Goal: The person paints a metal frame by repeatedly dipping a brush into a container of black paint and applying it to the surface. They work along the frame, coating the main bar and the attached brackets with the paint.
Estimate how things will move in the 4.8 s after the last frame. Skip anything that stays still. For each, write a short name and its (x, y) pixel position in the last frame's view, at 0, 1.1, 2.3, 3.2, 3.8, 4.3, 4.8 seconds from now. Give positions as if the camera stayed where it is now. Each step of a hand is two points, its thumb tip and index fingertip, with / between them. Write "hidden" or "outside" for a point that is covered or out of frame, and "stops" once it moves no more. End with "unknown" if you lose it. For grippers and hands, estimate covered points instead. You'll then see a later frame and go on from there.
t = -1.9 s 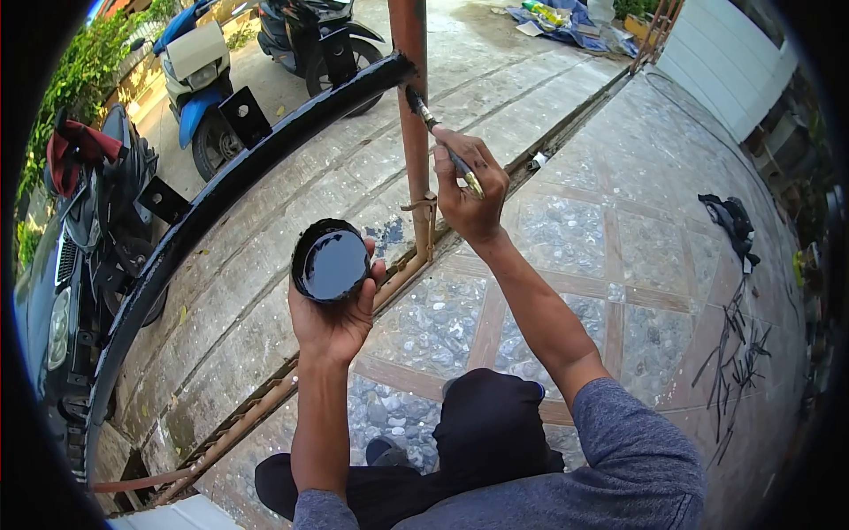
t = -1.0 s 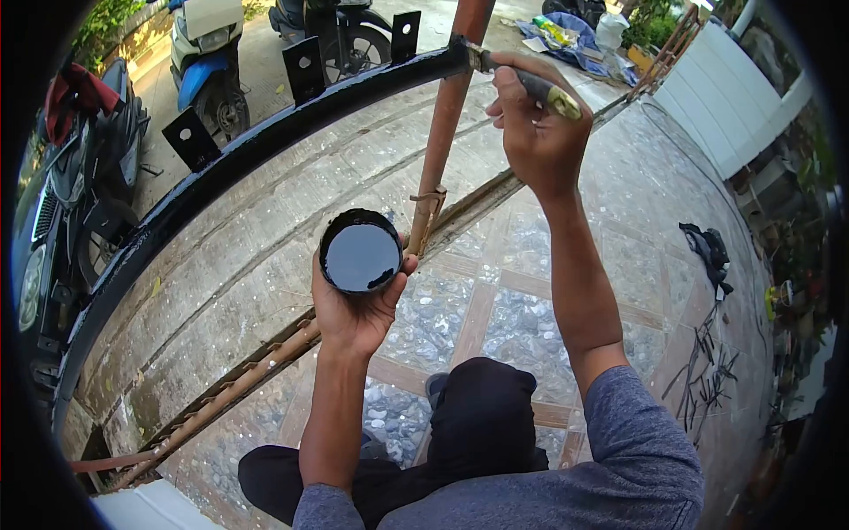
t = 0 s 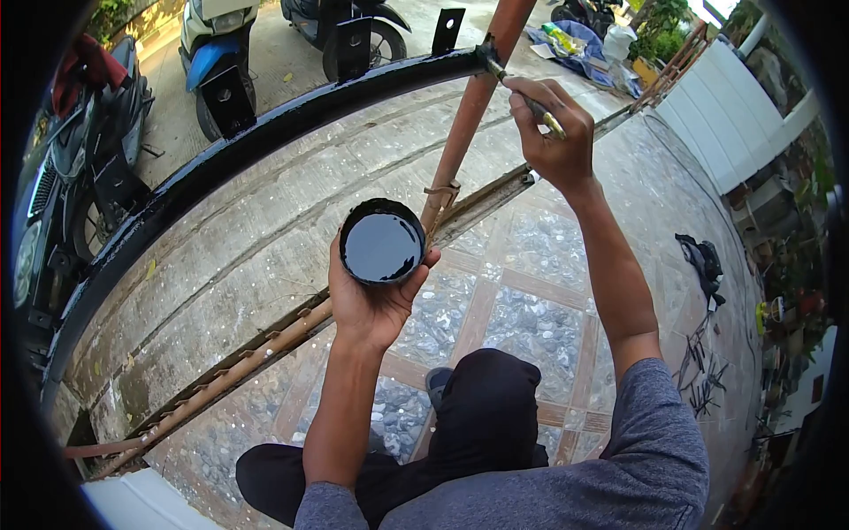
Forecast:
small round black paint container: (382, 242) (357, 270) (420, 231) (436, 240) (418, 202) (402, 162) (386, 136)
gray-handled paintbrush: (520, 93) (510, 164) (528, 231) (482, 238) (485, 214) (467, 167) (443, 131)
left hand: (346, 229)/(401, 215) (330, 256)/(377, 230) (384, 219)/(433, 211) (398, 227)/(441, 219) (382, 191)/(420, 182) (386, 150)/(415, 141) (369, 127)/(406, 122)
right hand: (517, 100)/(511, 84) (515, 175)/(515, 163) (557, 248)/(544, 237) (517, 238)/(512, 229) (508, 211)/(485, 236) (488, 183)/(463, 194) (452, 155)/(425, 156)

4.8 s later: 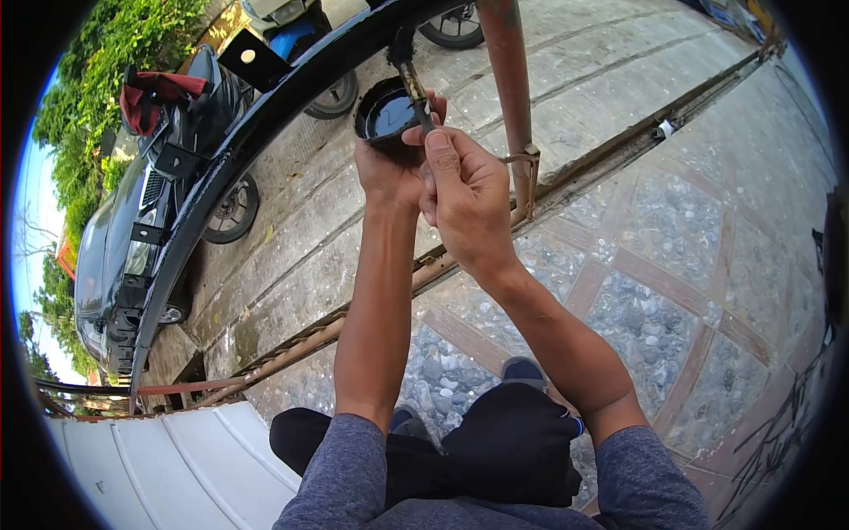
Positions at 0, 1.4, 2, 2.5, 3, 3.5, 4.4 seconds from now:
small round black paint container: (390, 115) (382, 147) (346, 185) (321, 227) (310, 234) (311, 240) (326, 237)
gray-handled paintbrush: (419, 103) (460, 67) (331, 164) (436, 106) (352, 140) (311, 209) (412, 91)
left hand: (366, 109)/(412, 92) (371, 137)/(404, 117) (336, 185)/(364, 164) (305, 221)/(333, 198) (295, 230)/(320, 203) (295, 234)/(320, 209) (312, 229)/(342, 207)
right hand: (434, 137)/(404, 143) (473, 96)/(442, 102) (356, 197)/(335, 202) (446, 133)/(418, 137) (378, 159)/(364, 166) (346, 221)/(331, 218) (427, 134)/(414, 147)

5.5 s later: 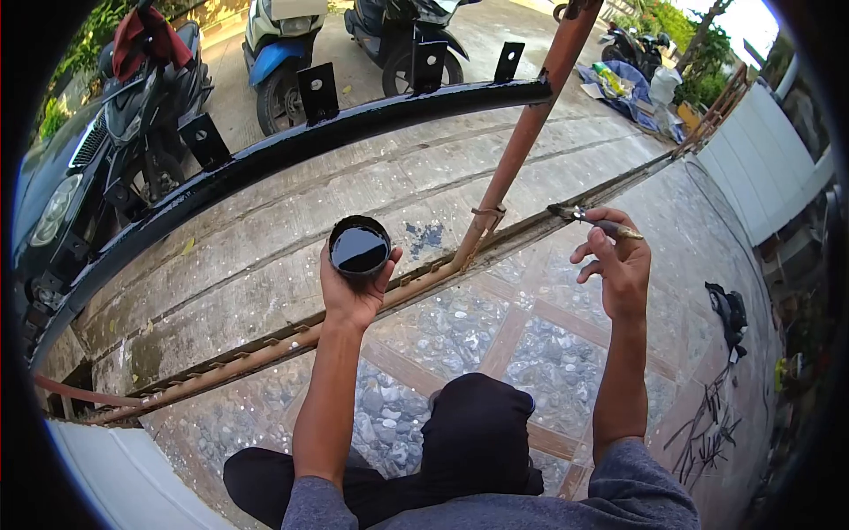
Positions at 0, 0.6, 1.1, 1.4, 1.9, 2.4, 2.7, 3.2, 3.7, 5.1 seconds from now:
small round black paint container: (359, 248) (366, 237) (368, 238) (370, 240) (371, 243) (372, 256) (361, 263) (293, 300) (274, 307) (214, 308)
gray-handled paintbrush: (594, 221) (534, 73) (461, 66) (562, 55) (568, 144) (516, 243) (513, 189) (382, 197) (482, 183) (472, 185)
left hand: (332, 238)/(370, 228) (335, 227)/(377, 217) (331, 227)/(378, 221) (333, 226)/(379, 220) (343, 231)/(383, 224) (358, 244)/(394, 235) (343, 248)/(387, 238) (269, 287)/(318, 267) (247, 289)/(303, 272) (192, 296)/(231, 285)
right hand: (592, 230)/(589, 214) (523, 67)/(533, 72) (484, 34)/(467, 49) (557, 39)/(556, 50) (598, 135)/(586, 129) (525, 268)/(515, 256) (505, 213)/(506, 198) (407, 224)/(401, 198) (474, 211)/(477, 193) (465, 218)/(466, 197)

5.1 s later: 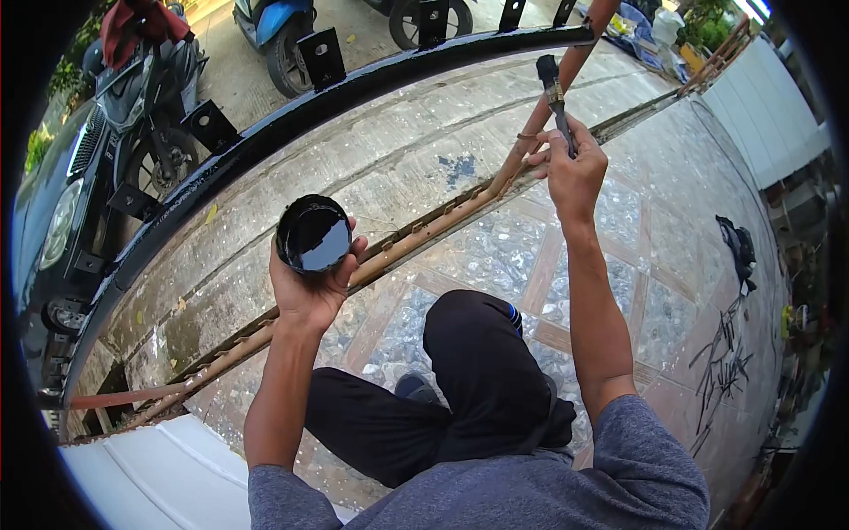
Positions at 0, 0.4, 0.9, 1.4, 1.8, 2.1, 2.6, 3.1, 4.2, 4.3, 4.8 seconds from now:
small round black paint container: (314, 235) (302, 230) (322, 236) (352, 236) (356, 231) (361, 227) (363, 225) (372, 223) (488, 191) (495, 191) (466, 212)
gray-handled paintbrush: (557, 106) (445, 134) (423, 147) (598, 194) (415, 40) (452, 41) (268, 75) (597, 29) (563, 153) (557, 125) (533, 88)
left hand: (288, 226)/(333, 207) (272, 224)/(315, 202) (294, 232)/(334, 209) (307, 231)/(360, 212) (312, 230)/(365, 210) (317, 225)/(370, 205) (318, 221)/(371, 202) (331, 217)/(382, 203) (479, 176)/(499, 168) (486, 176)/(504, 168) (461, 200)/(475, 183)
right hand: (555, 131)/(551, 115) (459, 163)/(450, 137) (448, 175)/(440, 142) (589, 211)/(589, 177) (461, 22)/(411, 25) (488, 18)/(460, 25) (276, 36)/(261, 57) (624, 15)/(601, 15) (560, 175)/(551, 161) (554, 148)/(548, 134) (529, 119)/(533, 102)

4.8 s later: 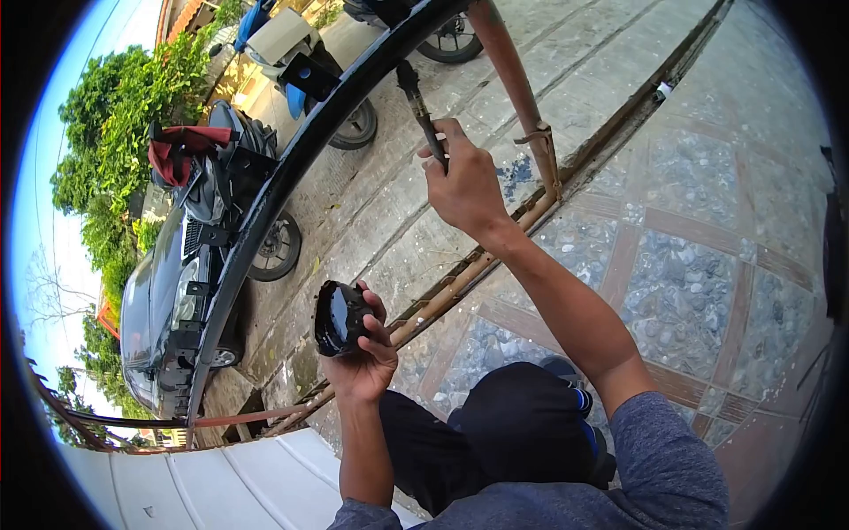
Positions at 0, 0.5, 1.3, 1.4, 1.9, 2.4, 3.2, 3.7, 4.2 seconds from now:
small round black paint container: (341, 319) (300, 348) (286, 365) (284, 366) (277, 359) (264, 374) (267, 375) (286, 355) (326, 312)
gray-handled paintbrush: (423, 118) (315, 244) (333, 219) (333, 241) (357, 225) (309, 251) (317, 230) (316, 270) (410, 145)
left hand: (330, 312)/(358, 282) (285, 342)/(308, 315) (273, 363)/(294, 337) (271, 364)/(292, 339) (264, 357)/(284, 333) (251, 372)/(270, 349) (254, 373)/(273, 352) (271, 349)/(296, 327) (311, 303)/(343, 278)
right hand: (435, 160)/(434, 134) (355, 254)/(335, 238) (358, 241)/(351, 228) (359, 264)/(351, 249) (370, 262)/(370, 244) (328, 272)/(323, 255) (336, 253)/(335, 234) (359, 281)/(349, 271) (451, 162)/(451, 148)

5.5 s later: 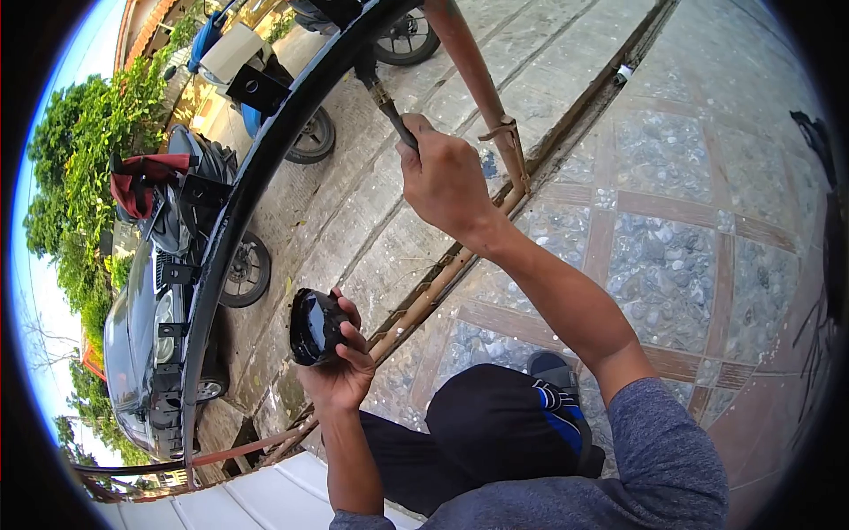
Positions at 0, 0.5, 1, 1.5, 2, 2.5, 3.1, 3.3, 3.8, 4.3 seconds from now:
small round black paint container: (318, 327) (302, 349) (319, 334) (379, 276) (460, 255) (461, 256) (460, 254) (442, 246) (422, 226) (381, 188)
gray-handled paintbrush: (389, 107) (299, 271) (520, 174) (616, 234) (515, 270) (503, 267) (516, 249) (516, 260) (486, 245) (397, 189)
left hand: (305, 320)/(331, 288) (283, 343)/(310, 312) (298, 329)/(331, 299) (355, 267)/(401, 241) (421, 242)/(472, 224) (420, 243)/(471, 227) (417, 242)/(471, 227) (407, 239)/(454, 220) (390, 220)/(434, 197) (355, 183)/(390, 161)
right hand: (409, 152)/(410, 132) (346, 268)/(330, 249) (527, 202)/(524, 170) (621, 241)/(612, 216) (523, 276)/(514, 269) (523, 271)/(512, 260) (550, 253)/(531, 237) (552, 280)/(535, 257) (545, 269)/(511, 232) (431, 206)/(419, 181)

